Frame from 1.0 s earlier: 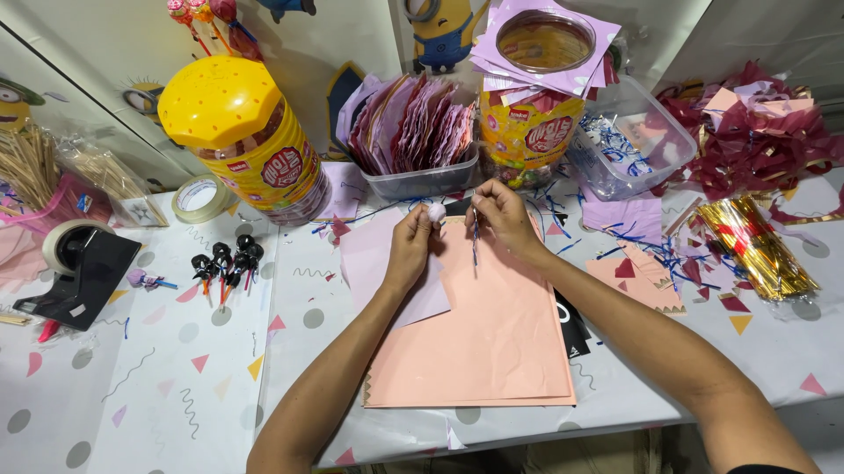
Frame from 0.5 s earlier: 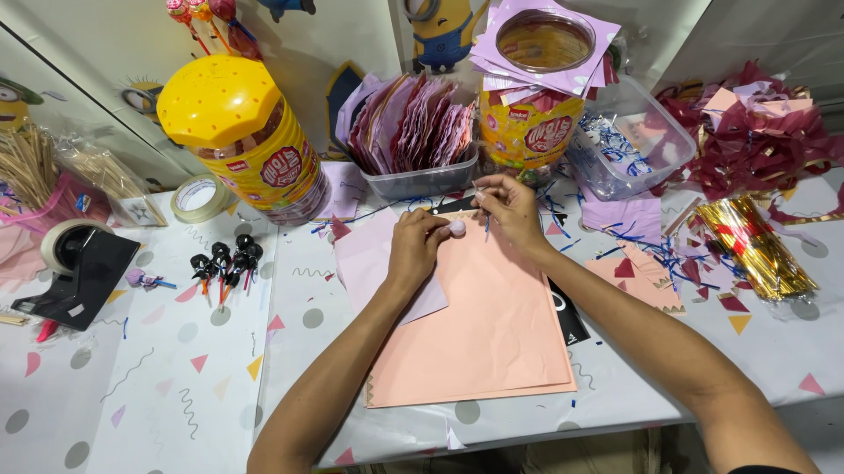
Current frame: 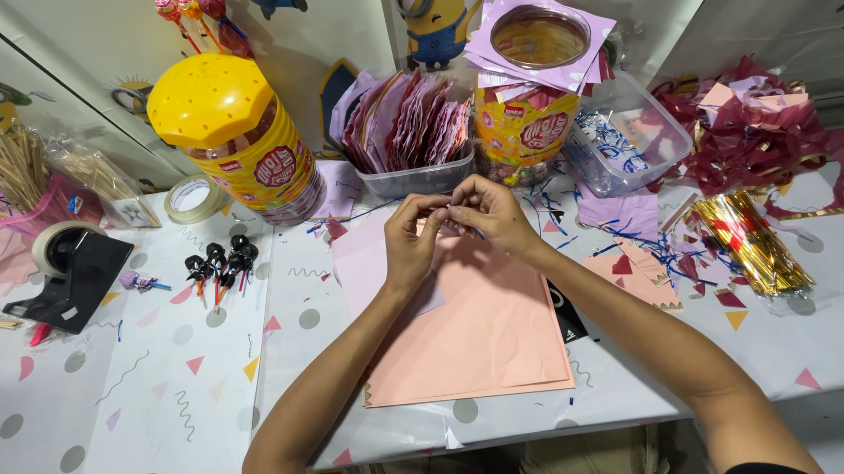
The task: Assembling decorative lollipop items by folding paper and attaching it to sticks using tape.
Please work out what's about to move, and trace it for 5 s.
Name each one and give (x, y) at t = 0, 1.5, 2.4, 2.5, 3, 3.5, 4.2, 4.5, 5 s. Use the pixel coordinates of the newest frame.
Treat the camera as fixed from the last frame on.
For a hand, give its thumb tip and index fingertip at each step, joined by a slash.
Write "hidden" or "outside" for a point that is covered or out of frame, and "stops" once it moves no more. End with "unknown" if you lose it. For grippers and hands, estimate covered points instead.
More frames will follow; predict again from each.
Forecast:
blue twist tie: (448, 207) (453, 183) (452, 184) (453, 186) (453, 189) (446, 184) (447, 187) (442, 194) (448, 209)
left hand: (446, 208)/(448, 198) (416, 184)/(418, 194) (413, 188)/(413, 192) (413, 191)/(414, 195) (414, 197)/(422, 203) (392, 178)/(401, 218) (437, 201)/(426, 175) (420, 195)/(426, 189) (427, 206)/(431, 205)
right hand: (448, 209)/(448, 199) (496, 159)/(498, 169) (492, 166)/(497, 208) (496, 164)/(498, 208) (494, 168)/(488, 193) (489, 172)/(477, 181) (485, 174)/(476, 189) (488, 189)/(470, 196) (478, 213)/(476, 223)

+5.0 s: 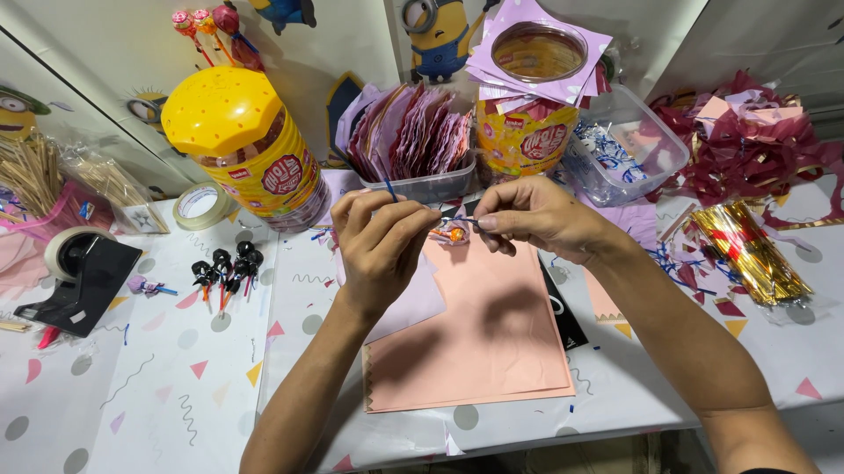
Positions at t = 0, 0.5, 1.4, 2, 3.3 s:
blue twist tie: (452, 219) (457, 211) (453, 224) (434, 217) hidden
left hand: (432, 215)/(437, 214) (438, 215)/(437, 219) (435, 215)/(434, 221) (435, 214)/(433, 220) (447, 216)/(458, 211)
right hand: (482, 222)/(480, 232) (484, 206)/(479, 211) (520, 167)/(495, 171) (541, 149)/(525, 182) (511, 177)/(492, 171)

